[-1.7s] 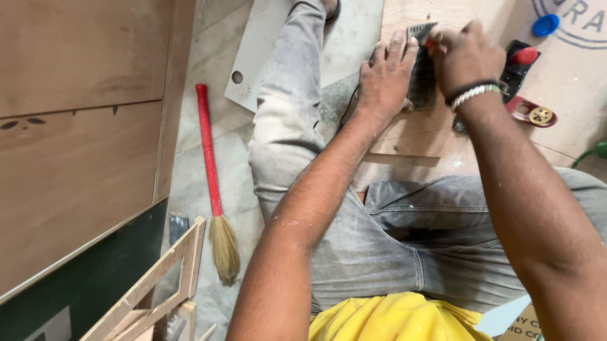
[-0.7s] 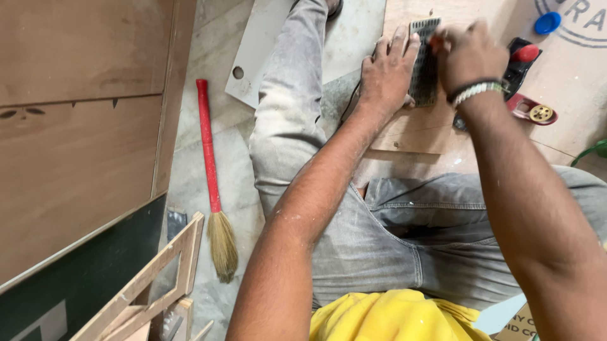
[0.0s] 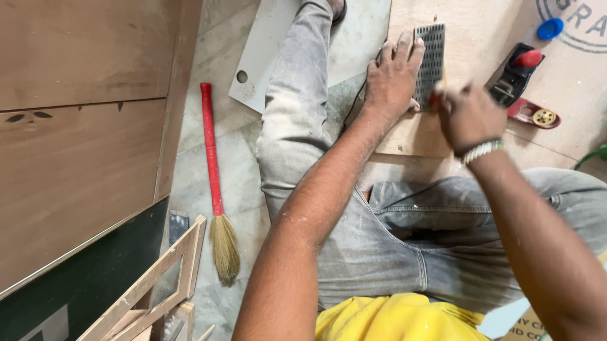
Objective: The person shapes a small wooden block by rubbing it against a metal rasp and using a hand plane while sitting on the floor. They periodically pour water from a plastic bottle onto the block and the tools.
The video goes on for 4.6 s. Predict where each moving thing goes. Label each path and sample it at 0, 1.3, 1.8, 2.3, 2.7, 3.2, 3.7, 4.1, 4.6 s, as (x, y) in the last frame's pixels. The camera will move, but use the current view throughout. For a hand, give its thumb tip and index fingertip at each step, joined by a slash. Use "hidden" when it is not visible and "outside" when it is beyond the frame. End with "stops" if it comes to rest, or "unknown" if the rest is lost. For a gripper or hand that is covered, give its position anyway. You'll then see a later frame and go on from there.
orange hand plane blade: (434, 99) (437, 39) (433, 40) (434, 40) (433, 66) (441, 55) (475, 72) (486, 71) (491, 73)
left hand: (410, 97)/(416, 38) (402, 82)/(415, 36) (401, 83)/(413, 38) (398, 79)/(414, 40) (403, 85)/(416, 38) (404, 84)/(418, 39) (426, 89)/(417, 20) (471, 7)/(478, 26) (496, 52)/(505, 34)
right hand: (436, 98)/(438, 96) (440, 52)/(438, 50) (435, 51)/(436, 49) (435, 53)/(437, 51) (436, 72)/(440, 66) (440, 59)/(444, 57) (500, 50)/(462, 63) (515, 53)/(471, 73) (520, 54)/(477, 77)

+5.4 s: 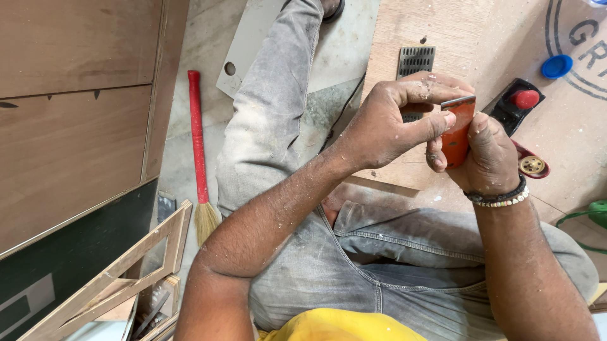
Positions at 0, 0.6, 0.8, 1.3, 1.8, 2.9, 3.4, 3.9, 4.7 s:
orange hand plane blade: (457, 131) (458, 134) (462, 124) (426, 112) (429, 62) (433, 112) (431, 119) (438, 124) (438, 65)
left hand: (451, 119)/(466, 96) (439, 74)/(442, 74) (423, 94)/(415, 51) (402, 124)/(406, 46) (399, 101)/(413, 45) (406, 98)/(417, 42) (405, 91)/(416, 42) (405, 94)/(419, 43) (402, 106)/(416, 48)
right hand: (488, 119)/(445, 127) (486, 129)/(454, 123) (490, 115)/(458, 111) (427, 118)/(426, 103) (439, 86)/(434, 80) (429, 115)/(427, 116) (426, 119)/(425, 122) (428, 125)/(428, 129) (444, 79)/(437, 82)

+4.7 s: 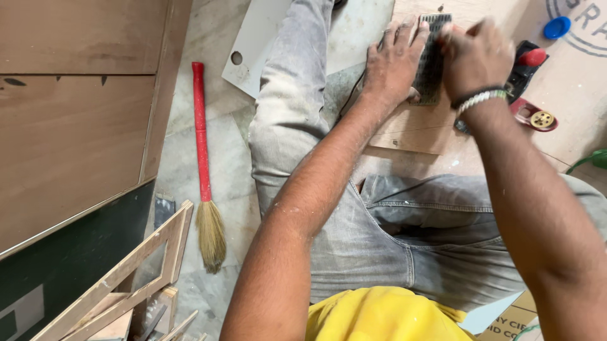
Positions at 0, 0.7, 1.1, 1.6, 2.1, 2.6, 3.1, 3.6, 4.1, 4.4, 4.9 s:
orange hand plane blade: (446, 36) (441, 102) (446, 83) (449, 85) (450, 84) (446, 88) (448, 87) (454, 78) (449, 76) (445, 44) (452, 38)
left hand: (409, 82)/(422, 26) (408, 79)/(422, 24) (412, 83)/(421, 22) (422, 89)/(426, 20) (418, 89)/(423, 18) (417, 86)/(425, 17) (420, 84)/(426, 14) (423, 85)/(428, 12) (419, 84)/(423, 14) (417, 92)/(422, 26) (416, 88)/(424, 22)
right hand: (451, 48)/(444, 52) (434, 101)/(432, 101) (439, 88)/(436, 91) (444, 89)/(439, 84) (443, 88)/(436, 84) (439, 88)/(434, 86) (440, 89)/(435, 88) (448, 81)/(442, 78) (441, 82)/(437, 82) (443, 45)/(441, 45) (450, 44)/(445, 41)

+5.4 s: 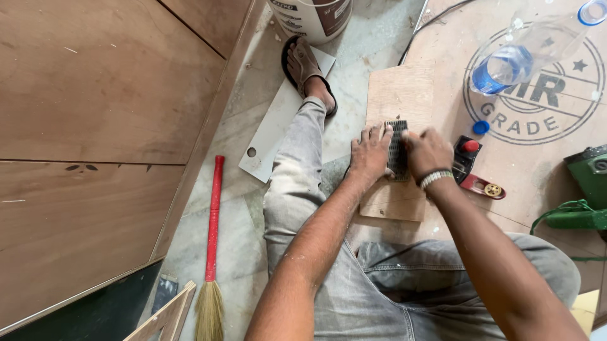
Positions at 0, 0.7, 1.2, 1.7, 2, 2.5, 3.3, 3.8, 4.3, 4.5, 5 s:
orange hand plane blade: (408, 138) (411, 179) (414, 173) (413, 173) (413, 152) (412, 150) (411, 135) (408, 131) (409, 126) (413, 165) (413, 168)
left hand: (392, 174)/(388, 127) (384, 156)/(390, 123) (394, 176)/(388, 127) (393, 176)/(390, 128) (396, 176)/(391, 127) (394, 176)/(390, 128) (393, 175)/(390, 127) (393, 172)/(390, 127) (392, 172)/(391, 129) (384, 155)/(392, 125) (386, 158)/(391, 122)
right hand: (410, 143)/(403, 143) (406, 178)/(403, 178) (409, 173)/(405, 174) (408, 171)/(409, 173) (409, 157)/(405, 158) (407, 156)/(405, 158) (409, 148)/(404, 149) (406, 141)/(403, 145) (410, 137)/(406, 139) (408, 169)/(406, 168) (408, 173)/(404, 172)

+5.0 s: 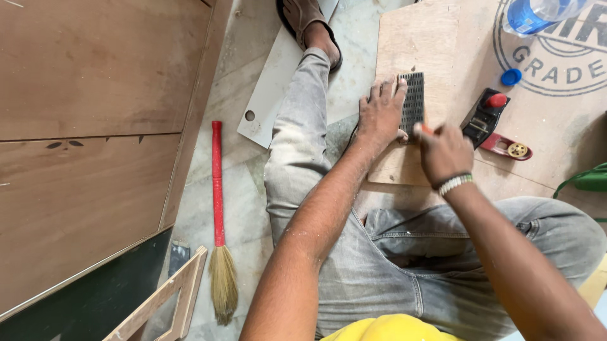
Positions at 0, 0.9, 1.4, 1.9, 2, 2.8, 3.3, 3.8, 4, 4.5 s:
orange hand plane blade: (426, 130) (424, 94) (426, 97) (430, 91) (430, 128) (423, 81) (422, 78) (425, 86) (423, 129) (426, 130)
left hand: (396, 118)/(403, 76) (399, 130)/(399, 83) (402, 135)/(404, 81) (405, 138)/(404, 80) (406, 138)/(403, 79) (403, 135)/(404, 83) (404, 129)/(404, 78) (398, 121)/(404, 82) (406, 134)/(402, 81) (405, 138)/(402, 81)
right hand: (420, 135)/(415, 134) (420, 104)/(414, 104) (421, 108)/(419, 110) (428, 106)/(419, 104) (427, 134)/(418, 131) (425, 91)/(421, 92) (427, 87)/(420, 89) (427, 93)/(423, 92) (421, 133)/(419, 132) (419, 135)/(415, 132)

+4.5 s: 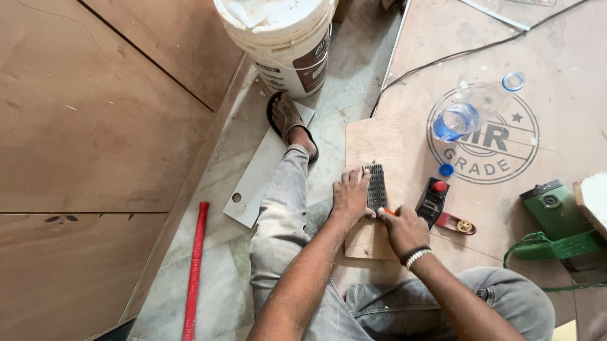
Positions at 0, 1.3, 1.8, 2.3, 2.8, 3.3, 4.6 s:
orange hand plane blade: (388, 212) (387, 181) (393, 161) (404, 194) (411, 198) (412, 198) (420, 204)
left hand: (372, 219)/(365, 173) (374, 218)/(368, 173) (374, 221)/(367, 174) (390, 195)/(368, 166) (384, 174)/(382, 177) (379, 171)/(384, 183) (418, 193)/(424, 181)
right hand: (383, 217)/(379, 215) (383, 186)/(386, 190) (392, 166)/(388, 160) (412, 189)/(401, 186) (415, 186)/(402, 190) (414, 189)/(404, 193) (426, 201)/(411, 204)

